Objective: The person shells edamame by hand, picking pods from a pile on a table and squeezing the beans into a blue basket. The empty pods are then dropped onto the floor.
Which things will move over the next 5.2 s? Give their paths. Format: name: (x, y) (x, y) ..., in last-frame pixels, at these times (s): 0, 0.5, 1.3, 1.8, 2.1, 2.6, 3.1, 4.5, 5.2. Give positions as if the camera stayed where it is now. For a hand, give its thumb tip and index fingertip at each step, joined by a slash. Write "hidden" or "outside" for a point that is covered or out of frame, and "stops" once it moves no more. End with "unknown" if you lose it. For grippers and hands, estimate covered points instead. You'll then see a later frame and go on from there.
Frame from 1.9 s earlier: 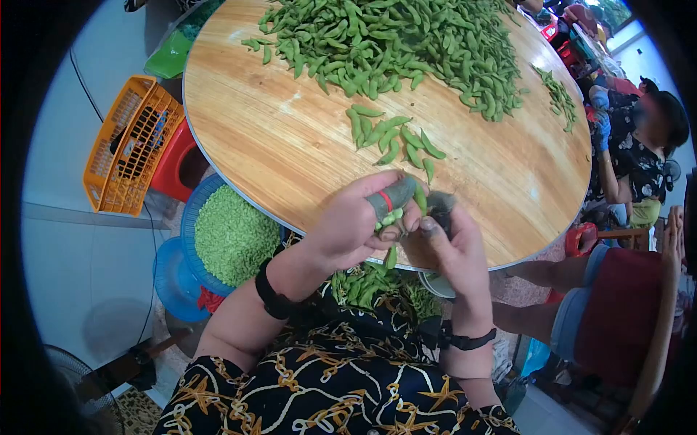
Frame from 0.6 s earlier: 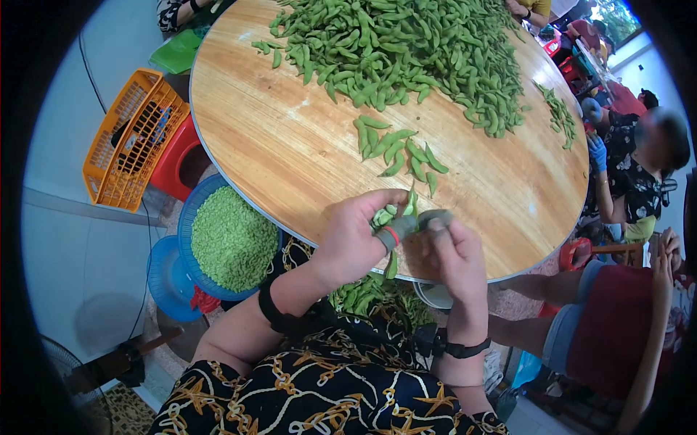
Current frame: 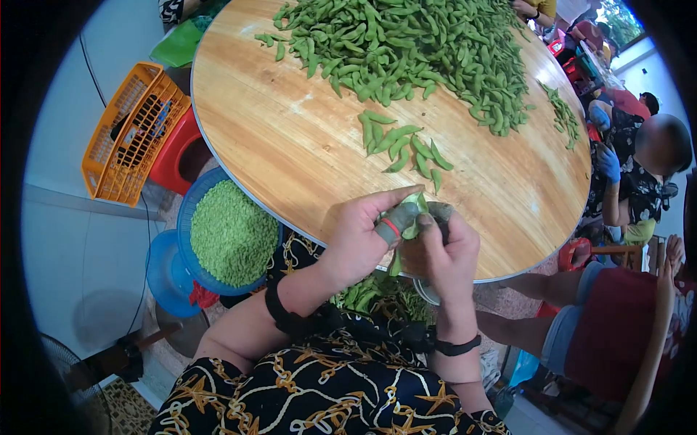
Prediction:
green edamame pod: (416, 213) (405, 277) hidden hidden hidden hidden hidden hidden hidden
green edamame pod: (437, 179) (437, 179) (437, 179) (434, 178) (427, 207) (423, 221) (409, 232) hidden hidden
green edamame pod: (423, 165) (423, 165) (423, 165) (423, 165) (423, 165) (423, 165) (423, 165) (410, 192) (399, 222)
left hand: (412, 216)/(417, 186) (398, 260)/(425, 241) (214, 224)/(217, 215) (190, 192)/(184, 175) (392, 239)/(428, 216) (408, 210)/(409, 209) (406, 217)/(404, 213) (399, 228)/(412, 197) (396, 212)/(396, 209)
right hand: (420, 220)/(421, 212) (425, 227)/(419, 232) (369, 316)/(365, 312) (440, 189)/(453, 191) (438, 217)/(440, 216) (434, 228)/(412, 238) (423, 233)/(406, 245) (413, 210)/(413, 208) (418, 235)/(402, 252)

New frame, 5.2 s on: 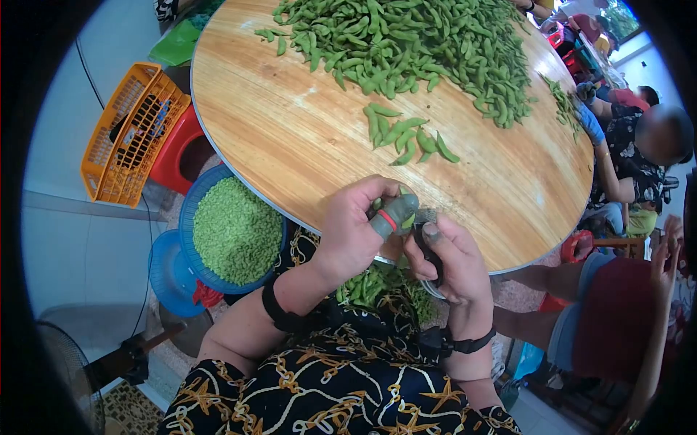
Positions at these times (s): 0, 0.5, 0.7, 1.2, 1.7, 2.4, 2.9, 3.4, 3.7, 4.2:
handful of shelled beans: (376, 206) (387, 202) (387, 208) (387, 220) hidden hidden hidden hidden hidden (379, 221)
green edamame pod: (407, 215) (409, 200) (411, 204) hidden hidden hidden hidden hidden hidden hidden
green edamame pod: (445, 150) (445, 150) (445, 150) (430, 191) (407, 243) hidden hidden hidden hidden hidden
green edamame pod: (426, 141) (426, 141) (426, 141) (426, 141) (426, 141) (427, 181) (413, 202) (410, 215) (403, 241) hidden
left hand: (406, 205)/(405, 201) (420, 210)/(420, 206) (407, 198)/(413, 183) (413, 223)/(416, 190) (399, 234)/(415, 224) (411, 197)/(416, 185) (403, 208)/(399, 208) (396, 204)/(393, 203) (390, 221)/(396, 228) (417, 241)/(417, 229)
right hand: (429, 227)/(413, 245) (422, 216)/(413, 223) (427, 203)/(413, 209) (421, 218)/(420, 207) (428, 212)/(420, 222) (435, 200)/(437, 202) (422, 219)/(413, 239) (411, 225)/(398, 235) (413, 238)/(404, 252) (432, 166)/(445, 163)

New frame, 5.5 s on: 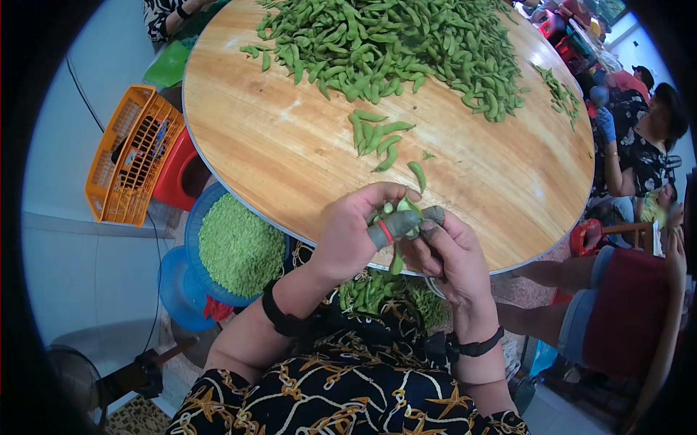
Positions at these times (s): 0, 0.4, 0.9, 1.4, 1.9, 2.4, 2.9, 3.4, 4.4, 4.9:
handful of shelled beans: (383, 211) hidden hidden hidden (353, 213) (352, 214) (351, 215) (323, 204) (344, 211) (360, 218)
green edamame pod: (418, 175) (418, 175) (414, 168) (392, 231) (382, 240) (384, 251) (377, 213) (346, 204) (365, 202) (383, 206)
green edamame pod: (388, 160) (388, 160) (388, 160) (388, 160) (388, 160) (388, 160) (388, 160) (391, 170) (390, 228) (396, 229)
left hand: (412, 224)/(411, 198) (412, 229)/(420, 198) (358, 191)/(361, 185) (389, 215)/(401, 207) (391, 221)/(378, 213) (381, 238)/(372, 229) (384, 218)/(378, 210) (348, 206)/(353, 195) (383, 216)/(382, 203) (392, 220)/(389, 219)
right hand: (429, 224)/(416, 238) (426, 220)/(421, 215) (419, 192)/(434, 182) (404, 225)/(398, 228) (400, 230)/(394, 253) (403, 242)/(391, 255) (400, 215)/(387, 219) (408, 178)/(406, 160) (399, 207)/(390, 233) (407, 228)/(394, 243)

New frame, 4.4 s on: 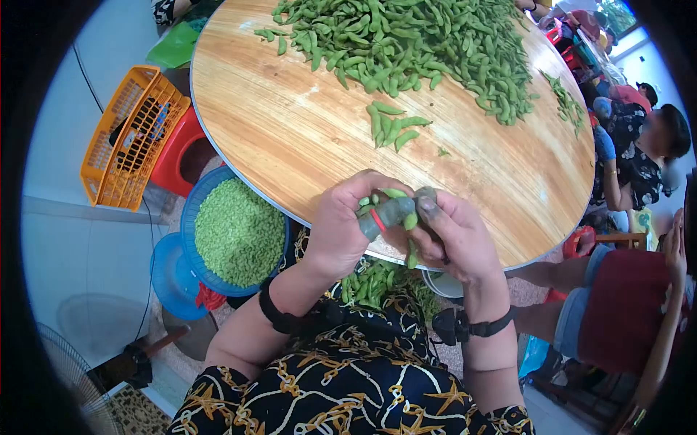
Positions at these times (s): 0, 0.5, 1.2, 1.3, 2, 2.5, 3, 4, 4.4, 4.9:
handful of shelled beans: (367, 201) (381, 210) (389, 207) (391, 206) (384, 228) (379, 243) (373, 236) (361, 223) (368, 221) (377, 220)
green edamame pod: (393, 194) (407, 198) (426, 200) (425, 209) (422, 258) (402, 250) (387, 261) hidden hidden hidden
left hand: (407, 209)/(405, 195) (413, 214)/(409, 213) (412, 224)/(415, 195) (416, 225)/(416, 198) (410, 256)/(430, 233) (389, 246)/(406, 203) (385, 251)/(395, 222) (386, 226)/(388, 217) (399, 250)/(405, 242) (403, 235)/(396, 216)
right hand: (422, 201)/(412, 226) (428, 222)/(414, 237) (434, 226)/(421, 242) (455, 209)/(438, 221) (435, 223)/(432, 217) (407, 228)/(405, 226) (402, 239)/(402, 229) (397, 245)/(402, 243) (418, 243)/(397, 247) (412, 237)/(413, 236)

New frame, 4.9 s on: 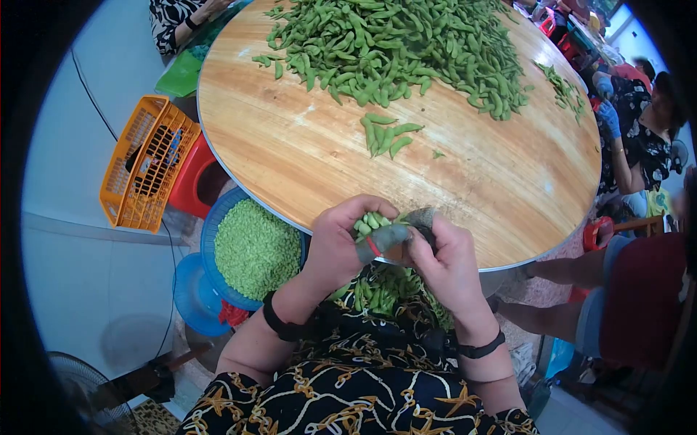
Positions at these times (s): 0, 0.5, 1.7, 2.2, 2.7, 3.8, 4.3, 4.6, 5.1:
handful of shelled beans: (371, 223) (328, 200) hidden hidden hidden hidden hidden hidden hidden
green edamame pod: (400, 145) (400, 145) (437, 227) (422, 231) (411, 224) hidden hidden hidden hidden
left hand: (397, 236)/(389, 218) (335, 199)/(342, 173) (413, 223)/(407, 215) (423, 251)/(414, 232) (400, 241)/(402, 200) (265, 270)/(271, 264) (286, 260)/(287, 258) (238, 246)/(239, 248) (291, 128)/(288, 89)
right hand: (407, 237)/(408, 236) (401, 226)/(400, 229) (441, 236)/(415, 237) (422, 243)/(408, 243) (421, 222)/(413, 226) (364, 272)/(366, 270) (399, 299)/(402, 284) (403, 273)/(403, 267) (421, 49)/(424, 31)

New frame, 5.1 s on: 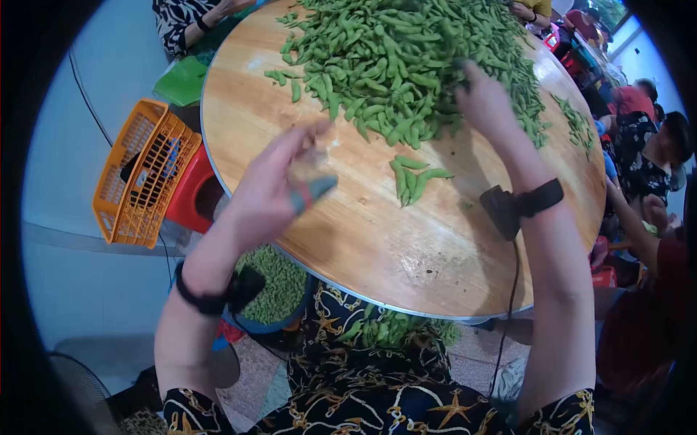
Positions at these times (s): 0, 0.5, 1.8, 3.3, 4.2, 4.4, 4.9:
bunch of edamame pods: (449, 92) (437, 202) stops
left hand: (331, 182)/(325, 131) (419, 237)/(428, 187) (433, 265)/(418, 261) (442, 295)/(436, 280) (443, 318)/(468, 297) (448, 312)/(462, 296) (425, 290)/(430, 277)
right hand: (458, 86)/(461, 65) (465, 204)/(467, 182) (454, 279)/(435, 296) (449, 292)/(444, 302) (459, 287)/(454, 282) (465, 285)/(460, 279) (458, 281)/(462, 262)

